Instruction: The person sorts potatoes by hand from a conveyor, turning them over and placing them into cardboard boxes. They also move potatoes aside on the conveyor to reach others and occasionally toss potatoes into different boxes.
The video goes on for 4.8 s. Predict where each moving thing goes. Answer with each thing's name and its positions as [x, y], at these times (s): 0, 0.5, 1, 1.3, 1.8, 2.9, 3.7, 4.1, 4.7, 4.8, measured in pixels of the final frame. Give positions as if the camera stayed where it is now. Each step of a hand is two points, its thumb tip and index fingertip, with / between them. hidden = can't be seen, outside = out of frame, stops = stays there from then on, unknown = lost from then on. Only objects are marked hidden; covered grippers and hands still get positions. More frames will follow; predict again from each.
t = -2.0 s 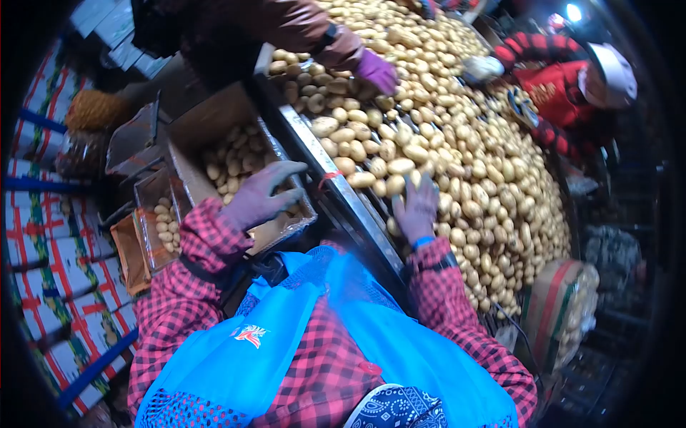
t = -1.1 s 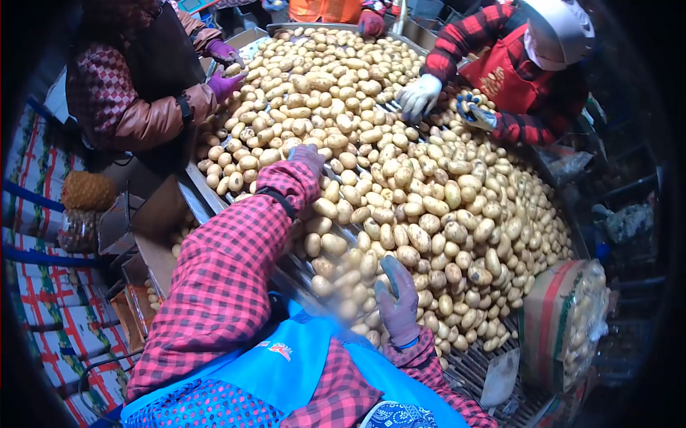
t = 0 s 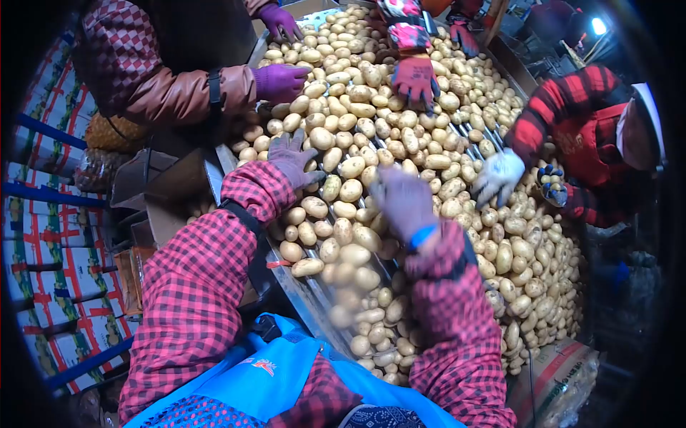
handful of small potatoes: hidden hidden hidden hidden hidden [294, 287] [297, 306] [309, 294] [322, 291] [324, 290]
left hand: [320, 178]/[313, 151] [323, 199]/[341, 192] [349, 264]/[358, 262] [328, 229]/[360, 229] [342, 265]/[350, 255] [305, 275]/[318, 252] [310, 299]/[326, 272] [322, 277]/[337, 259] [331, 282]/[339, 244] [340, 302]/[348, 251]
right hand: [372, 185]/[381, 176] [381, 153]/[386, 141] [381, 115]/[381, 103] [359, 225]/[356, 199] [344, 134]/[344, 133] [317, 149]/[315, 125] [386, 252]/[398, 237] [380, 163]/[378, 158] [325, 280]/[322, 248] [336, 269]/[338, 235]

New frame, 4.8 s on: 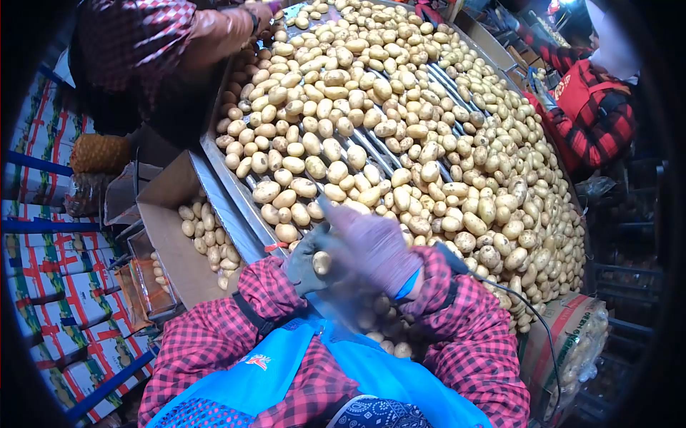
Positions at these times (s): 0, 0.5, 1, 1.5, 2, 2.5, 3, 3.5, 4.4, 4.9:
handful of small potatoes: [322, 262] [333, 254] [314, 258] [296, 254] hidden hidden hidden hidden hidden hidden
left hand: [339, 273]/[340, 221] [328, 239]/[348, 222] [314, 255]/[321, 226] [282, 250]/[293, 228] [173, 294]/[165, 283] [154, 289]/[150, 288] [348, 259]/[361, 231] [328, 267]/[343, 241] [331, 299]/[335, 276] [307, 261]/[324, 250]
right hand: [330, 236]/[328, 203] [391, 158]/[398, 134] [389, 159]/[397, 143] [325, 237]/[329, 209] [147, 323]/[128, 307] [239, 307]/[229, 282] [352, 262]/[365, 227] [364, 286]/[371, 258] [350, 186]/[351, 185] [350, 219]/[352, 206]

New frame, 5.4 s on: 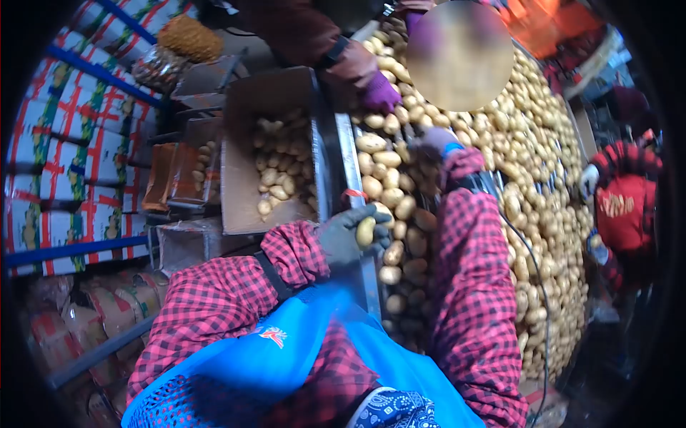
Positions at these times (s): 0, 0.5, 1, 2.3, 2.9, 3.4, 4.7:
small greenish potatoes: [369, 227] [293, 236] [162, 245] hidden hidden hidden hidden
handful of potatoes: hidden hidden hidden hidden hidden [471, 193] [191, 117]
left hand: [371, 209]/[386, 219] [288, 221]/[307, 193] [161, 238]/[170, 226] [436, 180]/[437, 169] [444, 196]/[458, 182] [469, 203]/[487, 178] [194, 114]/[194, 101]
right hand: [410, 146]/[415, 137] [350, 190]/[356, 165] [320, 230]/[321, 201] [455, 198]/[453, 189] [449, 212]/[457, 192] [461, 202]/[477, 184] [188, 124]/[183, 98]

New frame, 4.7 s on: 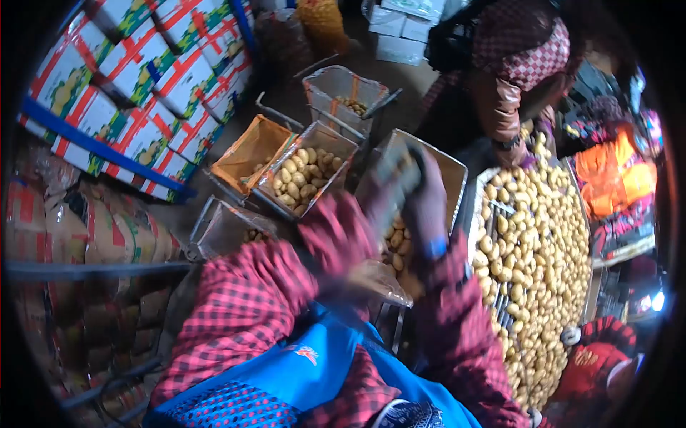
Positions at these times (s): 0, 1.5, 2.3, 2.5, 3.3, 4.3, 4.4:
handful of potatoes: hidden hidden hidden [506, 320] [409, 133] hidden hidden
left hand: [408, 167]/[402, 146] [501, 304]/[503, 296] [501, 317]/[503, 312] [500, 321]/[506, 317] [398, 121]/[400, 122] [489, 287]/[496, 276] [478, 272]/[486, 261]
right hand: [399, 173]/[413, 145] [510, 332]/[511, 328] [499, 327]/[501, 324] [502, 322]/[506, 319] [416, 160]/[432, 139] [501, 332]/[513, 322] [500, 311]/[507, 303]

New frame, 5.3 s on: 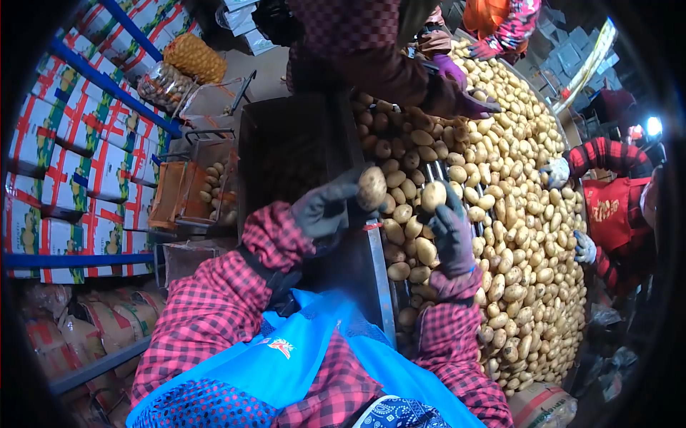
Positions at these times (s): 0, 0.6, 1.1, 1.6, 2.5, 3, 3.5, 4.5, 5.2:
blemished oval potato: [371, 187] [244, 194] [180, 207] hidden hidden hidden hidden hidden hidden
round yellow potato: [433, 197] [299, 182] hidden hidden hidden hidden hidden hidden hidden
handful of long potatoes: hidden hidden hidden hidden hidden hidden [414, 225] [218, 203] hidden
large pale potato: hidden hidden hidden hidden hidden hidden hidden [248, 186] [280, 216]
left hand: [355, 186]/[377, 167] [221, 183]/[260, 171] [168, 199]/[184, 183] [323, 225]/[338, 199] [423, 192]/[428, 183] [409, 187]/[416, 181] [396, 221]/[396, 215] [208, 203]/[223, 191] [267, 222]/[293, 209]
right hand: [442, 206]/[435, 183] [311, 196]/[319, 175] [320, 253]/[327, 231] [424, 286]/[454, 266] [430, 206]/[438, 199] [442, 193]/[445, 175] [408, 251]/[422, 218] [235, 205]/[249, 163] [302, 203]/[268, 220]

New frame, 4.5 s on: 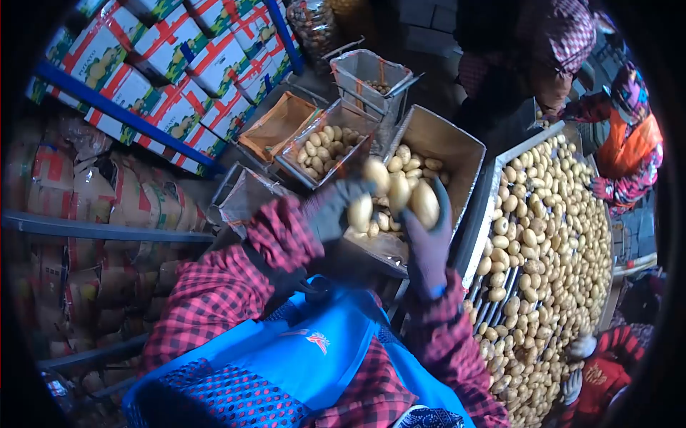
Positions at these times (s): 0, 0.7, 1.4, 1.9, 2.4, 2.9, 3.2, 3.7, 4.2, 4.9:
large pale potato: [424, 203] [430, 247] [351, 153] hidden hidden hidden hidden hidden hidden hidden
brownish potato: hidden hidden hidden hidden hidden hidden hidden hidden [546, 239] [453, 231]
left hand: [369, 186]/[380, 180] [427, 250]/[436, 244] [346, 132]/[362, 138] [483, 353]/[502, 342] [507, 274]/[521, 250] [530, 256]/[533, 229] [544, 258]/[549, 231] [562, 218]/[573, 208] [545, 233]/[549, 232] [444, 213]/[458, 232]
right hand: [404, 212]/[434, 181] [457, 250]/[414, 241] [483, 365]/[470, 346] [500, 371]/[523, 382] [533, 341]/[546, 349] [490, 334]/[510, 331] [489, 329]/[509, 328] [491, 327]/[509, 327] [494, 327]/[511, 327] [474, 315]/[487, 299]

